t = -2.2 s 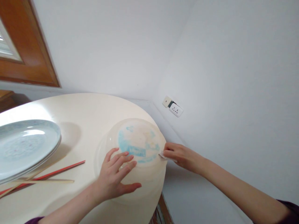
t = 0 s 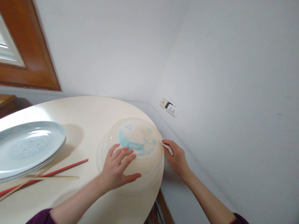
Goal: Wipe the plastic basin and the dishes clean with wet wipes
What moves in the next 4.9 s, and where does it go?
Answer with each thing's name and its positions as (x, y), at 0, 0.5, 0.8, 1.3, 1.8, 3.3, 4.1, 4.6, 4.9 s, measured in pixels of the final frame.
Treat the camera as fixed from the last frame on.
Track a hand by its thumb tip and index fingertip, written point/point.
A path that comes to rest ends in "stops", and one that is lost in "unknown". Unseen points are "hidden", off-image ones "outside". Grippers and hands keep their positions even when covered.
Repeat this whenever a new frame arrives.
translucent plastic basin with blue print: (132, 154) (134, 150) (134, 169) stops
white wet wipe: (166, 147) (152, 170) (144, 168) (128, 169) (124, 173) (126, 164) (105, 163) (89, 160) (89, 163)
left hand: (139, 170)/(137, 157) (136, 171)/(138, 156) (124, 163)/(130, 161) (119, 171)/(117, 175) (112, 195)/(113, 193) (120, 177)/(128, 176) (101, 151)/(98, 155) (89, 157)/(86, 150) (92, 170)/(87, 153)
right hand: (164, 147)/(161, 144) (152, 166)/(154, 162) (150, 163)/(149, 158) (138, 160)/(135, 155) (132, 156)/(134, 154) (128, 166)/(129, 162) (119, 154)/(127, 146) (89, 175)/(86, 169) (98, 166)/(91, 166)

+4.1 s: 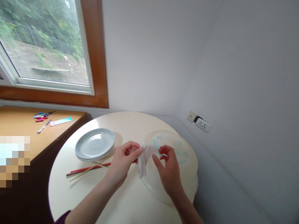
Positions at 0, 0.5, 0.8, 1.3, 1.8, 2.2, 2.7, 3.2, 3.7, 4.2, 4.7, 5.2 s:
white wet wipe: (145, 158) (137, 153) (137, 155) (149, 154) (146, 157) (141, 157) (140, 160) (140, 163) (147, 173) (152, 176) (184, 136) (171, 162)
left hand: (145, 147)/(141, 151) (139, 150)/(134, 146) (141, 158)/(136, 148) (121, 153)/(123, 145) (132, 149)/(147, 154) (140, 154)/(142, 149) (136, 152)/(141, 151) (135, 153)/(141, 154) (135, 171)/(137, 175) (147, 175)/(145, 161) (161, 180)/(147, 146) (159, 178)/(146, 148)
right hand: (154, 155)/(159, 150) (136, 163)/(135, 159) (142, 159)/(138, 158) (161, 135)/(162, 141) (144, 135)/(145, 140) (145, 140)/(143, 142) (148, 147)/(139, 154) (142, 164)/(140, 157) (156, 164)/(156, 167) (154, 180)/(153, 175) (184, 137)/(180, 134) (170, 165)/(159, 158)

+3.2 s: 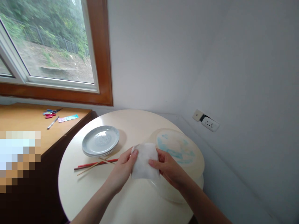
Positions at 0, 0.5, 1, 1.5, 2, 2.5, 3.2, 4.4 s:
translucent plastic basin with blue print: (175, 161) (175, 161) (175, 161) (172, 161) (171, 159) (170, 160) (174, 162) (175, 130)
white wet wipe: (145, 161) (152, 171) (158, 174) (190, 135) (176, 161) (208, 162) (210, 178) (263, 164)
left hand: (141, 151)/(146, 152) (141, 169)/(143, 172) (153, 173)/(151, 159) (166, 178)/(151, 144) (164, 177)/(151, 146) (152, 180)/(147, 155) (150, 179)/(152, 181) (145, 132)/(145, 129)
right hand: (148, 162)/(145, 155) (162, 162)/(162, 165) (160, 178)/(159, 173) (190, 136)/(185, 132) (175, 163)/(165, 157) (208, 161)/(202, 154) (206, 172)/(204, 168) (271, 158)/(263, 151)

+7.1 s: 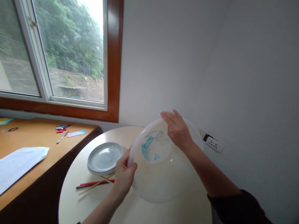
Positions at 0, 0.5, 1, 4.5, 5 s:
translucent plastic basin with blue print: (164, 159) (156, 137) (151, 135) (120, 129) (146, 128)
white wet wipe: (168, 126) (192, 155) (159, 162) hidden (164, 132)
left hand: (137, 165)/(139, 146) (130, 157)/(129, 150) (125, 143)/(123, 140) (107, 128)/(107, 130) (127, 127)/(128, 118)
right hand: (170, 124)/(159, 115) (192, 157)/(193, 144) (156, 163)/(151, 147) unknown

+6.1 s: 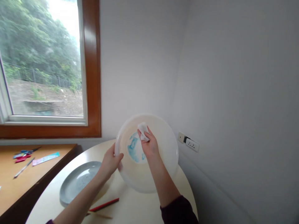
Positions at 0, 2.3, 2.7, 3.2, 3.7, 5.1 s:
translucent plastic basin with blue print: (147, 152) (97, 149) stops
white wet wipe: (144, 132) (149, 188) (103, 169) outside (90, 203) (120, 186)
pale blue patterned plate: (82, 182) (72, 184) (93, 209) (86, 215) outside outside
left hand: (120, 155)/(123, 145) (64, 172)/(66, 169) (78, 190)/(87, 186) (69, 203)/(74, 198) outside/(84, 205) (78, 219)/(82, 207)
right hand: (143, 132)/(144, 126) (147, 184)/(145, 180) (107, 180)/(98, 170) outside (95, 217)/(81, 219) (132, 191)/(119, 190)

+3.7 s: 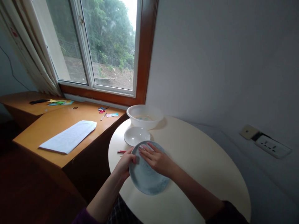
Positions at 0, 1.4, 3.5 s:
white wet wipe: (145, 148) (168, 147) (177, 179)
pale blue patterned plate: (149, 168) (148, 161) hidden
left hand: (135, 162)/(141, 148) (137, 153)/(138, 149) unknown
right hand: (149, 157)/(140, 154) (178, 156)/(167, 149) (182, 186)/(174, 171)

